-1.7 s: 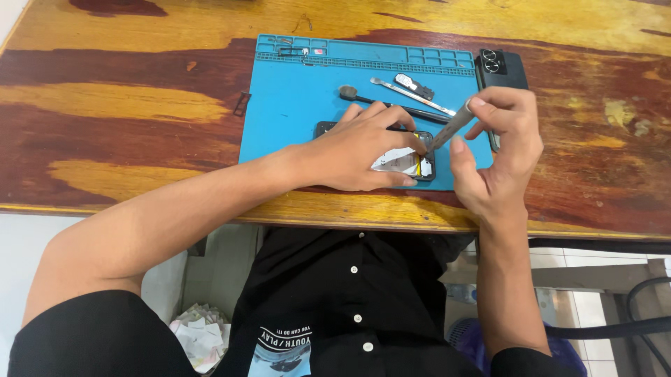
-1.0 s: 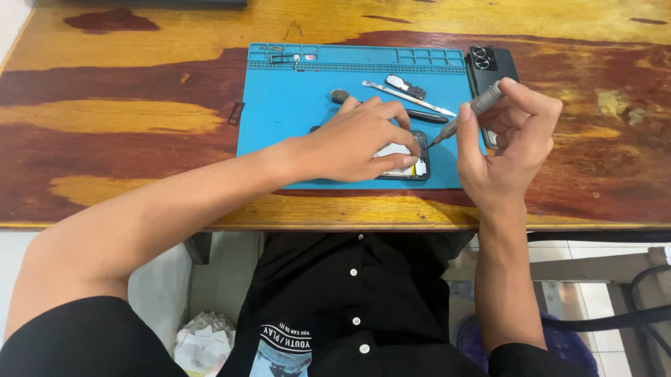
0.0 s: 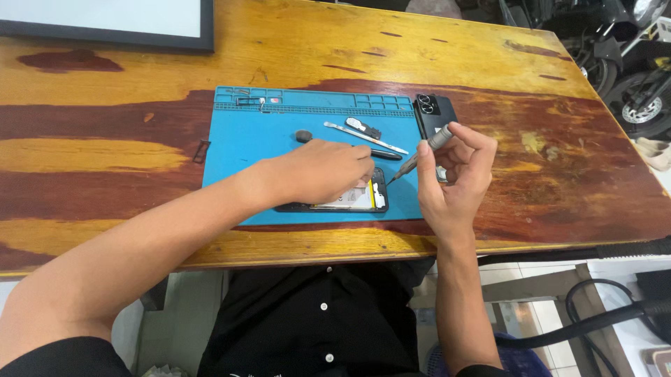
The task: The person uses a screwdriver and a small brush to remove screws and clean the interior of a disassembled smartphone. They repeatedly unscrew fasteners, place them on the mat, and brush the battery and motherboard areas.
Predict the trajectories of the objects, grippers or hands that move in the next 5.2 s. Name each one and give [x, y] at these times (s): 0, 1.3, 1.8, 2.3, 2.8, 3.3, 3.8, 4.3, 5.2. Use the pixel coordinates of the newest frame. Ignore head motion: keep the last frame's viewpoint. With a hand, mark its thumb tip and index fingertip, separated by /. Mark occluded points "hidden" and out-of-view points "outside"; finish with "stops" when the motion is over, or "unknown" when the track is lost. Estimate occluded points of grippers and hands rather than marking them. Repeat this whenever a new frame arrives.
gray precision screwdriver: [421, 153] [423, 156] [421, 156] [426, 153] [427, 153] [427, 153] [420, 154] [407, 157] [399, 159]
left hand: [359, 186]/[361, 179] [382, 161]/[366, 165] [384, 159]/[377, 170] [378, 142]/[366, 162] [379, 143]/[367, 161] [380, 142]/[368, 162] [389, 156]/[382, 175] [390, 157]/[369, 187] [389, 159]/[365, 188]
right hand: [422, 145]/[454, 126] [426, 148]/[461, 130] [425, 150]/[461, 134] [432, 154]/[473, 156] [436, 152]/[475, 154] [433, 154]/[473, 152] [425, 152]/[452, 140] [412, 155]/[435, 143] [404, 160]/[423, 143]

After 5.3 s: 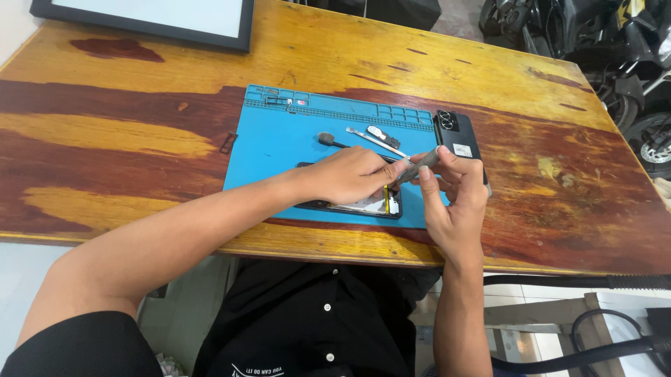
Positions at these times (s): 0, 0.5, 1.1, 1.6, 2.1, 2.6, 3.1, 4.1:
gray precision screwdriver: [416, 169] [419, 167] [421, 168] [420, 166] [422, 168] [420, 167] [415, 169] [408, 93]
left hand: [406, 168]/[378, 195] [405, 167]/[378, 195] [405, 168]/[379, 196] [405, 167]/[380, 196] [403, 165]/[374, 193] [402, 164]/[382, 190] [404, 159]/[387, 183] [289, 103]/[282, 86]
right hand: [423, 170]/[440, 156] [423, 169]/[441, 156] [424, 167]/[444, 153] [418, 173]/[442, 161] [423, 165]/[445, 159] [417, 171]/[444, 158] [411, 171]/[436, 157] [408, 107]/[401, 74]

